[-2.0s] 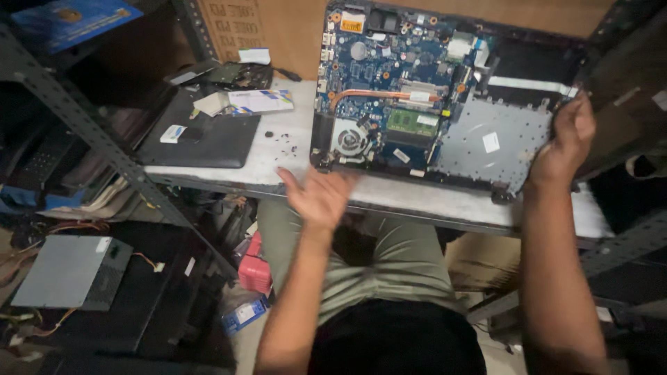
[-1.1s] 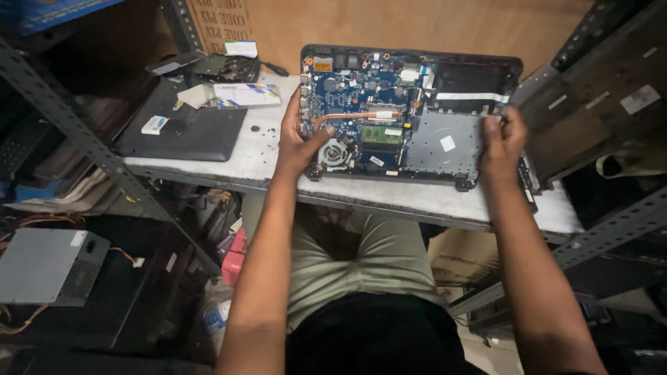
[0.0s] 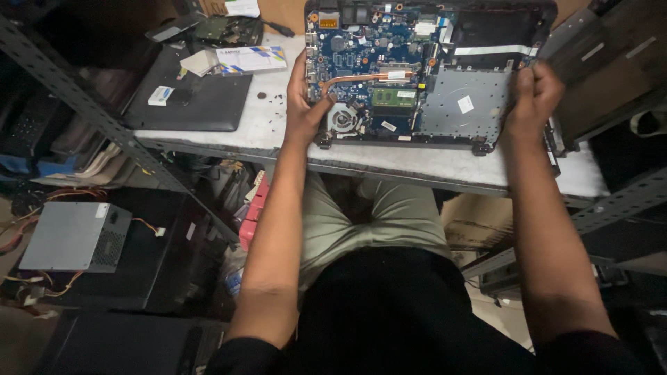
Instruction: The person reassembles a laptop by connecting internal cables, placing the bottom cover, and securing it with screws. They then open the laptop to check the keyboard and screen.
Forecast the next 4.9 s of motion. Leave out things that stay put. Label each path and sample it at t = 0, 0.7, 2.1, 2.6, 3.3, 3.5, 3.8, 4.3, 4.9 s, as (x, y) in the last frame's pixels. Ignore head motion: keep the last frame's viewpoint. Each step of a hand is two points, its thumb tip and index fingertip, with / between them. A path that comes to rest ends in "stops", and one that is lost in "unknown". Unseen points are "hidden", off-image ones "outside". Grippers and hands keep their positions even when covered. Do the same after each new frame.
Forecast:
black laptop: (423, 75) (420, 73) (404, 45) (396, 32) (403, 49) (406, 49) (414, 48) stops
left hand: (335, 95)/(315, 45) (338, 89)/(312, 40) (310, 70)/(296, 13) (301, 58)/(289, 6) (307, 63)/(304, 22) (297, 54)/(303, 21) (293, 49)/(301, 21) (301, 46)/(306, 19) (305, 54)/(303, 18)
right hand: (524, 69)/(515, 81) (522, 65)/(515, 69) (519, 40)/(506, 41) (528, 24)/(507, 39) (532, 39)/(513, 58) (514, 41)/(510, 52) (517, 40)/(512, 56) (525, 38)/(535, 32) (521, 36)/(516, 54)

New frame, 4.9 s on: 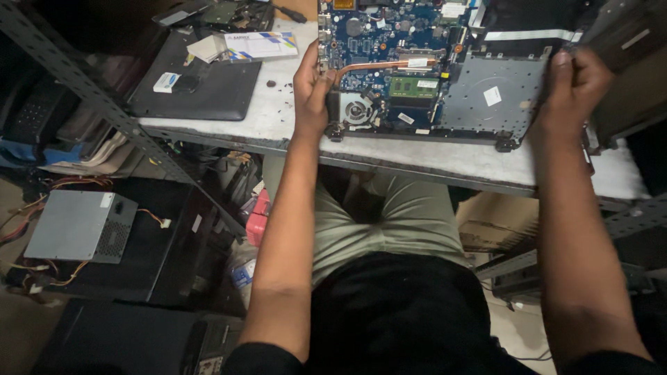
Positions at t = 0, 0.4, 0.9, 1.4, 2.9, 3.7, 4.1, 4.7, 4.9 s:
black laptop: (444, 65) (444, 68) (438, 72) (438, 71) (433, 84) (424, 116) (426, 118) stops
left hand: (330, 72)/(329, 35) (331, 75)/(331, 38) (331, 78)/(332, 42) (332, 78)/(324, 41) (338, 80)/(332, 45) (349, 86)/(346, 96) (347, 83)/(342, 90) (348, 80)/(340, 80) (350, 76)/(344, 78)
right hand: (561, 55)/(554, 74) (557, 58)/(549, 76) (553, 60)/(547, 76) (553, 59)/(545, 80) (538, 62)/(532, 77) (504, 96)/(517, 89) (505, 99)/(518, 94) (516, 103)/(517, 95) (518, 102)/(521, 93)

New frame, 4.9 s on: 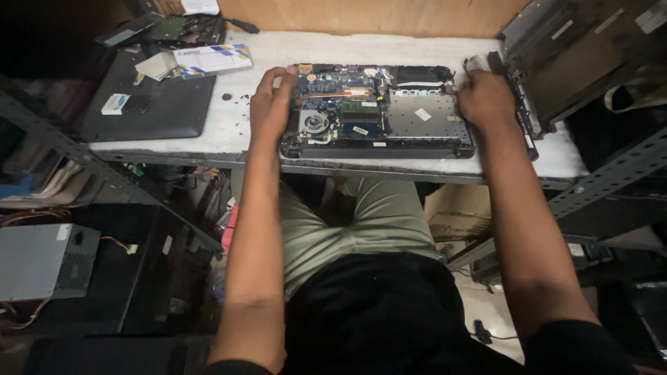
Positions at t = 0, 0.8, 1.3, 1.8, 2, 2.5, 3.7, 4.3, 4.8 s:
dark laptop bottom cover: (596, 44) (596, 44) (596, 44) (592, 48) (581, 46) (573, 37) (435, 29) (397, 71) (382, 100)
left hand: (292, 69)/(290, 73) (290, 71)/(285, 78) (287, 85)/(286, 86) (288, 81)/(286, 82) (288, 79)/(285, 80) (291, 78)/(287, 83) (281, 67)/(292, 77) stops
right hand: (465, 84)/(467, 75) (494, 41)/(477, 39) (510, 37)/(538, 27) (584, 43)/outside (604, 36)/outside (608, 43)/(665, 36) (482, 74)/(477, 49) (432, 103)/(427, 76) (424, 129)/(407, 107)

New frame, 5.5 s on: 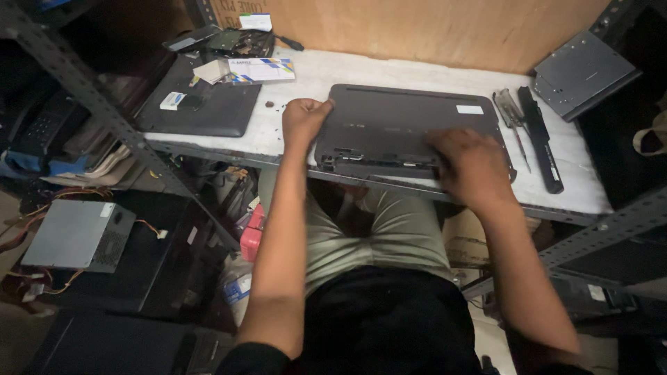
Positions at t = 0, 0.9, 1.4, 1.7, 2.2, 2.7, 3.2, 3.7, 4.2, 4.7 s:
left hand: (332, 101)/(327, 114) (325, 98)/(322, 112) (319, 97)/(316, 115) (321, 98)/(314, 120) (328, 98)/(326, 106) (327, 101)/(323, 106) (329, 99)/(326, 108) (330, 101)/(325, 107) (329, 101)/(323, 107) (334, 104)/(326, 111)
right hand: (442, 165)/(429, 140) (496, 126)/(500, 115) (496, 128)/(490, 120) (481, 138)/(487, 123) (487, 136)/(491, 122) (484, 137)/(491, 121) (482, 140)/(493, 118) (481, 142)/(493, 119) (476, 143)/(483, 121) (473, 151)/(480, 127)

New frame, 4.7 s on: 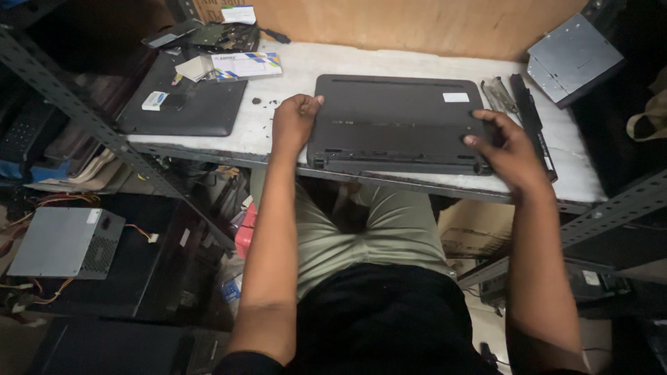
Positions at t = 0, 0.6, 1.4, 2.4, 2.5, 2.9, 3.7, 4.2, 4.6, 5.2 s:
black laptop: (398, 127) (401, 130) (405, 131) (406, 130) (405, 129) (403, 129) (392, 124) (385, 122) (383, 121) (380, 118)
dark laptop bottom cover: (398, 121) (401, 123) (405, 124) (406, 123) (405, 123) (403, 122) (392, 118) (385, 115) (384, 115) (380, 112)
left hand: (322, 98)/(315, 106) (330, 108)/(316, 116) (330, 108)/(324, 108) (329, 107)/(322, 106) (328, 106)/(322, 104) (324, 106)/(320, 102) (312, 100)/(309, 100) (305, 95)/(300, 104) (303, 96)/(297, 100) (302, 96)/(297, 100)
right hand: (466, 143)/(473, 117) (464, 147)/(472, 121) (465, 147)/(475, 123) (468, 151)/(478, 122) (467, 152)/(477, 120) (469, 150)/(478, 117) (457, 135)/(474, 116) (452, 139)/(465, 117) (450, 139)/(464, 116) (371, 111)/(370, 85)

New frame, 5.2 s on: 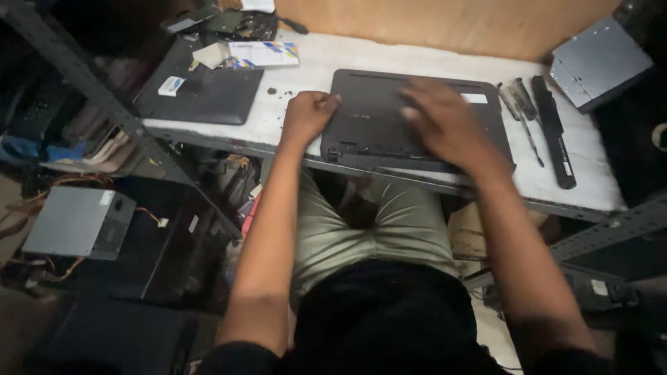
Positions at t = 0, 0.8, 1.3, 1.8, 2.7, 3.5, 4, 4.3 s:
black laptop: (417, 125) (417, 125) (417, 125) (417, 125) (401, 120) (405, 109) (406, 111) (400, 112)
dark laptop bottom cover: (417, 119) (417, 119) (417, 119) (417, 119) (402, 115) (406, 101) (407, 103) (401, 103)
left hand: (337, 99)/(330, 102) (328, 95)/(321, 106) (326, 98)/(321, 102) (315, 94)/(316, 94) (314, 164)/(315, 129) (317, 141)/(310, 102) stops
right hand: (408, 118)/(407, 93) (331, 114)/(333, 87) (330, 116)/(330, 90) (324, 112)/(324, 84) (321, 166)/(321, 124) (365, 138)/(356, 110) (432, 141)/(429, 114) (492, 150)/(495, 120)

